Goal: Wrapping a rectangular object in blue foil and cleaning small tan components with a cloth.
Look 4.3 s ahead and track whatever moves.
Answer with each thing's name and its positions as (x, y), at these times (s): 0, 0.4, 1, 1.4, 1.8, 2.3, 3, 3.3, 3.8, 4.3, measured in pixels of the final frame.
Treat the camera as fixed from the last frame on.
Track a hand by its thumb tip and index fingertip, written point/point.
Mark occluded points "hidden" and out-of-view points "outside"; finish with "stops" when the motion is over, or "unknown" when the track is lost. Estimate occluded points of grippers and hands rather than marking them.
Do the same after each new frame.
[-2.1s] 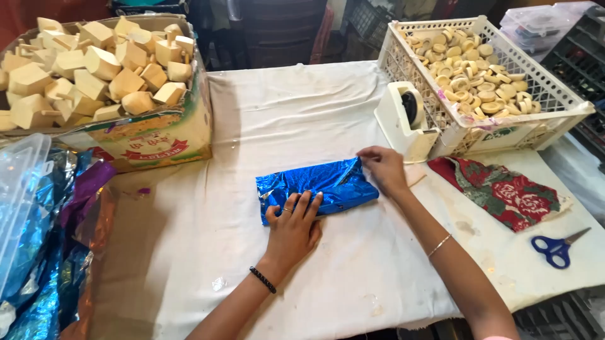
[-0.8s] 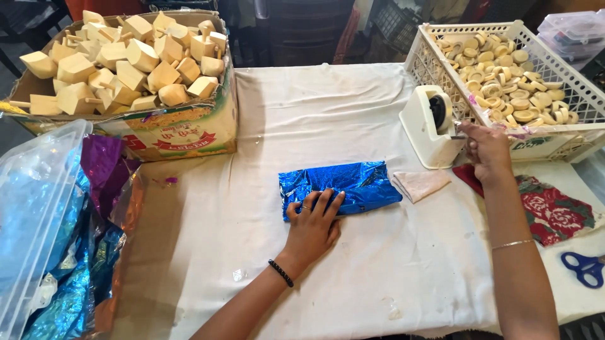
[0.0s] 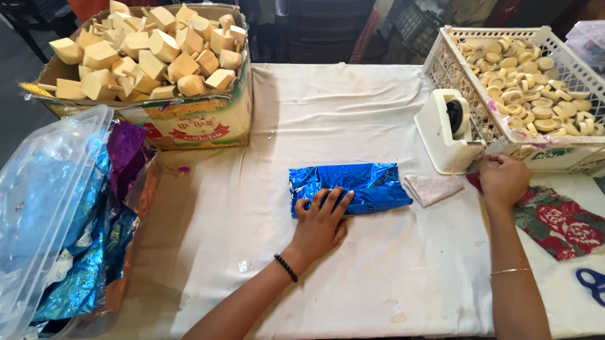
box wrapped in blue foil: (348, 188) (348, 188) (346, 186) (345, 186) (346, 186) (348, 190) (349, 181) (353, 183) (351, 200) (355, 191)
left hand: (344, 222)/(351, 194) (344, 222)/(351, 194) (344, 222)/(352, 193) (344, 222)/(351, 192) (345, 221)/(353, 192) (311, 192)/(300, 177) (326, 199)/(317, 169) (331, 202)/(323, 171) (336, 205)/(330, 174) (345, 195)/(338, 179)
right hand: (477, 155)/(484, 155) (418, 175)/(417, 171) (362, 191)/(363, 186) (360, 188)/(368, 176) (356, 180)/(365, 168) (381, 173)/(381, 183) (370, 200)/(374, 165) (378, 196)/(387, 152) (337, 178)/(338, 168) (344, 145)/(353, 148)

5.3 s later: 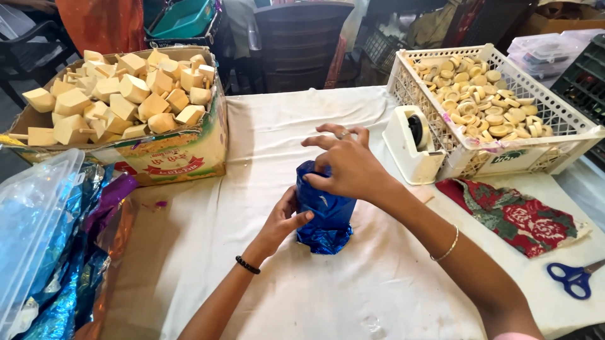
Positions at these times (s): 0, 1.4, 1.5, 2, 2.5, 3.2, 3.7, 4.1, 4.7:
left hand: (313, 214)/(311, 188) (311, 201)/(308, 185) (314, 198)/(310, 186) (313, 185)/(311, 185) (311, 186)/(312, 190) (334, 230)/(329, 203) (344, 215)/(336, 186) (343, 208)/(329, 177) (334, 214)/(332, 186)
right hand: (311, 181)/(324, 181) (344, 196)/(351, 137) (340, 209)/(350, 148) (331, 189)/(333, 165) (323, 189)/(328, 177) (325, 189)/(330, 177) (336, 137)/(347, 132) (359, 179)/(354, 177) (356, 183)/(347, 174)

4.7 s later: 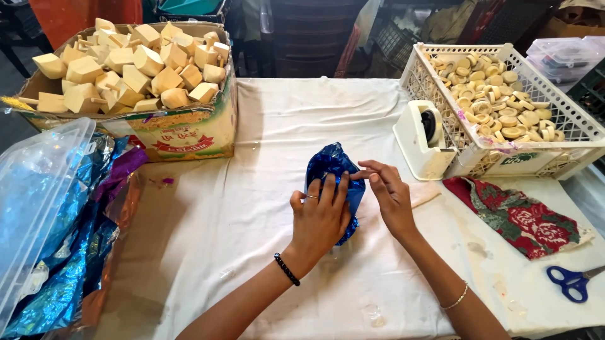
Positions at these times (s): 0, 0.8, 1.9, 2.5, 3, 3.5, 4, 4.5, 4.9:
box wrapped in blue foil: (336, 185) (335, 187) (330, 198) (331, 195) (331, 198) (331, 202) stops
left hand: (344, 203)/(344, 175) (346, 206)/(339, 176) (315, 171)/(300, 175) (308, 165)/(311, 166) (322, 174)/(327, 173) (324, 179)/(322, 167) (317, 164)/(319, 159) (325, 173)/(320, 166) (330, 173)/(327, 165)
right hand: (370, 173)/(361, 164) (356, 173)/(362, 144) (346, 186)/(329, 182) (348, 183)/(332, 180) (349, 185)/(341, 175) (348, 184)/(341, 165) (352, 165)/(341, 164) (342, 175)/(340, 165) (343, 170)/(345, 164)

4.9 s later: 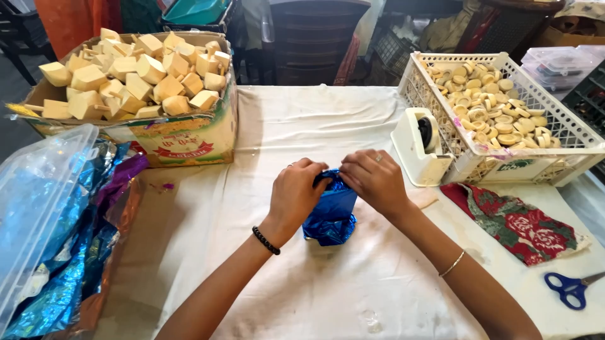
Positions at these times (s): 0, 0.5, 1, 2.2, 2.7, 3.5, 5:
left hand: (329, 178)/(326, 170) (330, 198)/(326, 174) (332, 201)/(325, 185) (323, 208)/(327, 190) stops
right hand: (342, 175)/(344, 169) (343, 176)/(345, 173) (352, 198)/(346, 183) (477, 156)/(481, 145) (481, 140)/(491, 145) (462, 139)/(467, 137) (449, 160)/(455, 167)

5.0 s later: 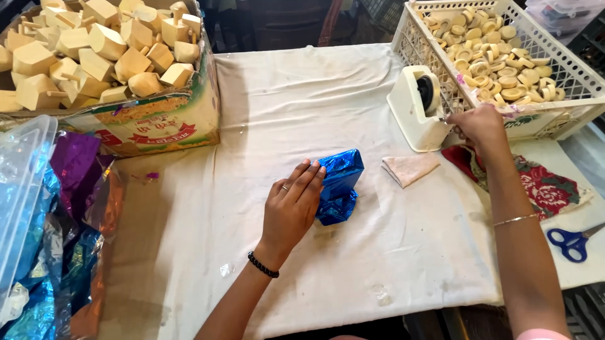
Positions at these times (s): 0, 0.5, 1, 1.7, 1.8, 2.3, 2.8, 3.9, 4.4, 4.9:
box wrapped in blue foil: (337, 184) (335, 185) (334, 185) (336, 187) (335, 186) (336, 185) (320, 173) (314, 164) (312, 164) (309, 158)
left hand: (319, 188)/(323, 167) (318, 187)/(322, 168) (321, 186)/(321, 166) (324, 190)/(323, 172) (324, 190)/(322, 170) (324, 190)/(324, 169) (303, 185)/(286, 161) (321, 202)/(301, 203) (311, 189)/(302, 186) (309, 193)/(301, 187)
right hand: (448, 119)/(455, 127) (446, 135)/(450, 133) (349, 166)/(344, 134) (335, 167)/(342, 135) (339, 166)/(350, 137) (346, 166)/(356, 139) (356, 176)/(361, 160) (346, 203)/(347, 200) (339, 201)/(334, 191) (319, 204)/(316, 197)

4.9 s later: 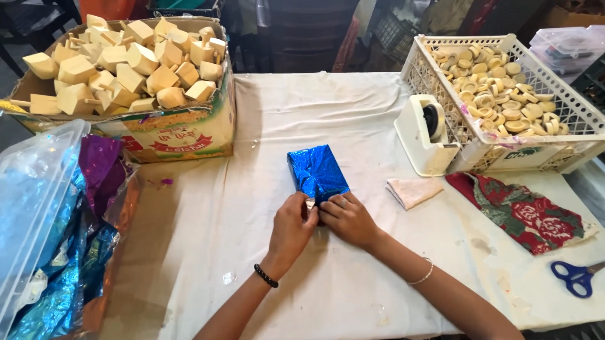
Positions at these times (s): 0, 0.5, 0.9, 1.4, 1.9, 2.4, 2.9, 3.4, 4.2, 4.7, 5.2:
box wrapped in blue foil: (318, 175) (323, 181) (323, 186) (318, 187) (316, 189) (310, 183) (325, 172) (335, 183) (333, 192) (332, 193) (335, 189)
left hand: (315, 208)/(309, 201) (322, 220)/(320, 218) (301, 192)/(301, 190) (308, 152)/(305, 136) (328, 157)/(314, 163) (297, 176)/(291, 176) (319, 189)/(311, 164) (324, 195)/(316, 178) (328, 191)/(322, 178) (325, 184)/(324, 181) (318, 166)/(311, 175)
right hand: (324, 219)/(322, 212) (347, 227)/(348, 224) (358, 190)/(354, 185) (299, 275)/(290, 259) (303, 268)/(302, 230) (327, 217)/(330, 196) (350, 203)/(356, 169) (355, 214)/(349, 187) (351, 206)/(351, 184) (350, 184)/(350, 180) (351, 180)/(355, 181)

